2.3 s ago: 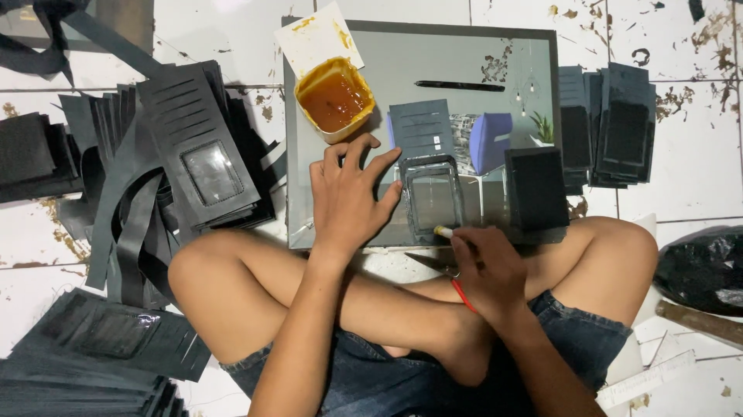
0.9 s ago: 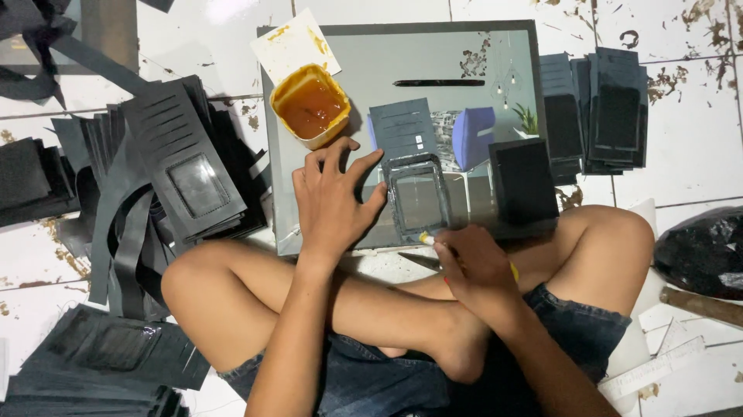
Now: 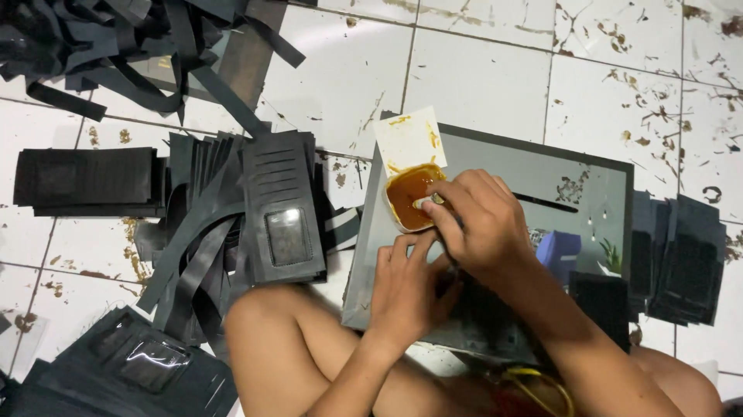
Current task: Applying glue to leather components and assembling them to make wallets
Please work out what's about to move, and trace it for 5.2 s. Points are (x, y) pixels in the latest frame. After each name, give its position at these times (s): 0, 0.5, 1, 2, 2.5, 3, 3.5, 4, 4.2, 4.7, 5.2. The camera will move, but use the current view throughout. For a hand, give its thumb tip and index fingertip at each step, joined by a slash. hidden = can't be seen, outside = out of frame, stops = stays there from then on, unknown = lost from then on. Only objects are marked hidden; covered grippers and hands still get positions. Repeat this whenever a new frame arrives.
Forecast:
white glue applicator stick: (431, 205) (441, 207) (490, 244) (508, 339) (480, 341) (538, 340) (538, 315) (560, 208) (554, 203) (540, 203) (540, 203)
black rectangular lining piece: (599, 306) (599, 306) (599, 306) (599, 306) (599, 306) (599, 306) (599, 306) (599, 306) (599, 306) (599, 306) (585, 302)
left hand: (456, 289)/(454, 264) (455, 287)/(455, 261) (462, 279)/(462, 248) (465, 276)/(467, 246) (462, 274)/(465, 246) (462, 276)/(469, 245) (465, 270)/(471, 245) (463, 267)/(471, 240) (461, 267)/(472, 242) (458, 261)/(465, 251) (433, 303)/(405, 311)
right hand: (423, 199)/(427, 189) (436, 207)/(434, 195) (515, 235)/(506, 227) (510, 344)/(513, 331) (480, 347)/(480, 337) (552, 360)/(560, 348) (541, 341)/(555, 318) (549, 219)/(568, 211) (542, 214)/(554, 209) (560, 249)/(576, 240) (583, 314)/(616, 306)

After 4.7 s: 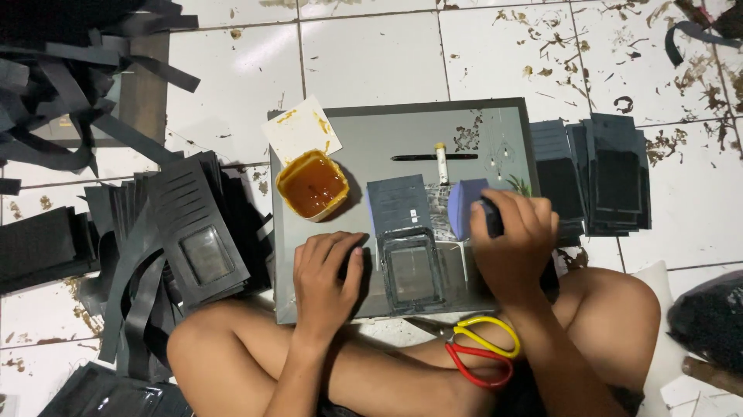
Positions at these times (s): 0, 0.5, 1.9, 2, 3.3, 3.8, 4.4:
black rectangular lining piece: (546, 271) (522, 251) outside outside (424, 355) (415, 292) (407, 274)
left hand: (362, 246)/(366, 234) (354, 292)/(335, 306) outside/(440, 399) outside/(433, 398) (396, 361)/(393, 350) (385, 293)/(391, 293) (383, 275)/(379, 282)
right hand: (475, 205)/(483, 193) (523, 262)/(553, 245) outside outside (452, 348)/(450, 342) (439, 282)/(441, 280) (429, 259)/(435, 267)

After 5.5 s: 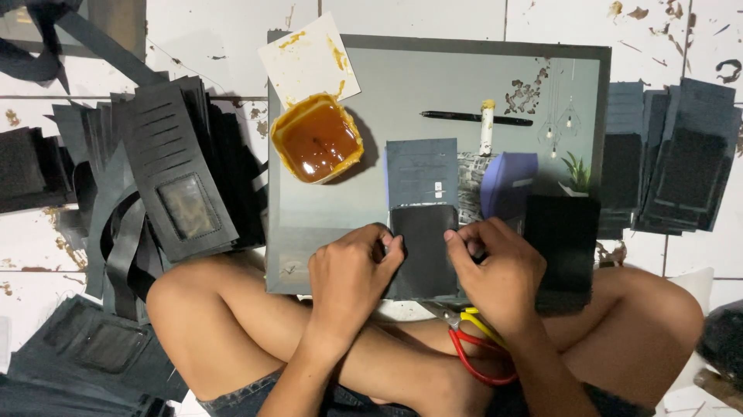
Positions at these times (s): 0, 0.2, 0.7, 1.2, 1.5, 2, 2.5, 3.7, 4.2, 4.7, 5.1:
left hand: (398, 244)/(386, 250) (398, 244)/(384, 249) (398, 243)/(380, 252) (398, 241)/(397, 221) (396, 239)/(399, 220) (385, 232)/(400, 216) (373, 235)/(399, 216) (371, 239)/(395, 218) (368, 236)/(399, 219) (372, 236)/(400, 218) (379, 243)/(402, 214)
right hand: (449, 233)/(460, 246) (448, 231)/(460, 247) (450, 233)/(462, 247) (452, 232)/(449, 212) (454, 229)/(447, 212) (463, 231)/(449, 210) (437, 264)/(422, 222) (429, 328)/(399, 291) (418, 294)/(398, 242) (423, 339)/(396, 288) (432, 292)/(424, 247)

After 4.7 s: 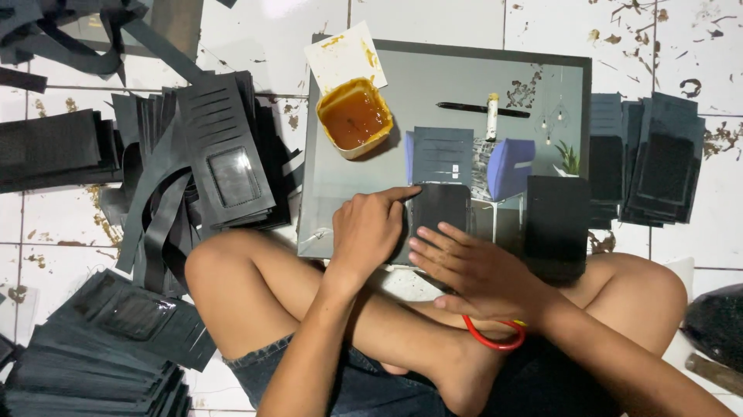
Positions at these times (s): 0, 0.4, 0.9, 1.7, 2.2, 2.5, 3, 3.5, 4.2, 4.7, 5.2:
left hand: (391, 207)/(415, 195) (397, 215)/(417, 191) (433, 218)/(455, 199) (428, 212)/(446, 203) (432, 217)/(446, 207) (436, 218)/(442, 211) stops
right hand: (436, 302)/(412, 255) (444, 259)/(436, 220) (470, 226)/(464, 223) (478, 281)/(474, 277) (470, 277)/(451, 246) (468, 283)/(445, 246) (470, 289)/(439, 258) (460, 289)/(433, 256) (451, 292)/(432, 257) (455, 244)/(457, 195) (461, 231)/(457, 185)

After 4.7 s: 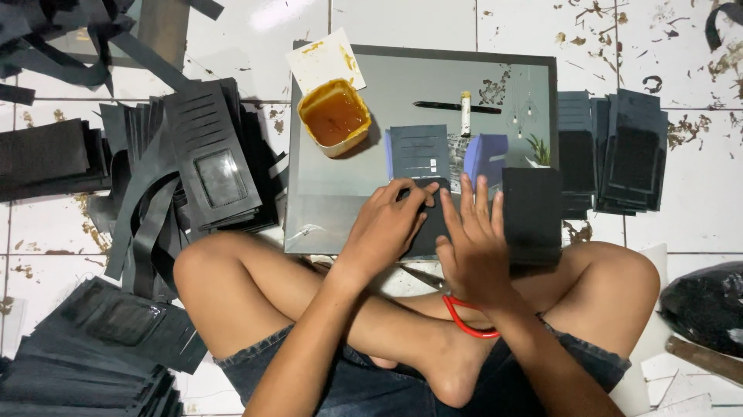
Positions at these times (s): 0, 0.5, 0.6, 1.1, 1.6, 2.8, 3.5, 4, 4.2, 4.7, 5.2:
left hand: (426, 213)/(425, 207) (424, 214)/(422, 205) (425, 215)/(422, 205) (424, 216)/(425, 204) (424, 215)/(424, 204) (388, 200)/(395, 187) (393, 196)/(403, 175) (408, 204)/(408, 196) (408, 203)/(408, 199) (388, 200)/(403, 169) (385, 204)/(390, 165)
right hand: (442, 239)/(441, 191) (447, 227)/(441, 182) (446, 239)/(437, 192) (451, 275)/(437, 232) (447, 293)/(431, 244) (447, 256)/(458, 205) (445, 205)/(443, 171) (446, 212)/(450, 175) (443, 212)/(442, 175) (410, 247)/(407, 203) (418, 337)/(407, 316)

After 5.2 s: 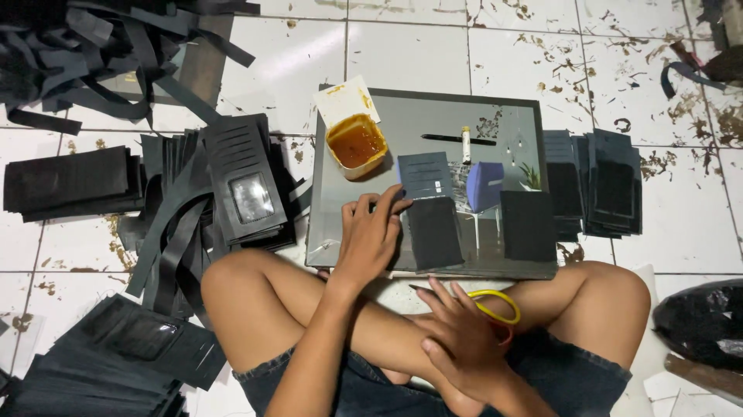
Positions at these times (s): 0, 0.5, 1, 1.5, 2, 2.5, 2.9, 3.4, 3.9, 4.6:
gray slotted wallet panel: (431, 208) (431, 208) (431, 208) (431, 208) (433, 272) (461, 308) (524, 332) (600, 212) (655, 174) (655, 174)
black rectangular lining piece: (434, 233) (434, 233) (434, 233) (434, 233) (440, 294) (469, 334) (529, 353) (601, 229) (652, 187) (652, 187)
left hand: (394, 219)/(398, 185) (382, 212)/(389, 195) (382, 258)/(386, 262) (395, 314)/(394, 314) (420, 292)/(436, 281) (449, 335)/(456, 312) (468, 330)/(476, 321) (416, 245)/(420, 235) (427, 245)/(430, 236) (427, 328)/(418, 321)
right hand: (427, 343)/(416, 326) (454, 274)/(441, 272) (454, 266)/(439, 266) (454, 260)/(443, 260) (458, 346)/(444, 329) (482, 337)/(476, 306) (526, 353)/(518, 322) (606, 233)/(605, 209) (577, 217)/(573, 213) (493, 348)/(464, 303)

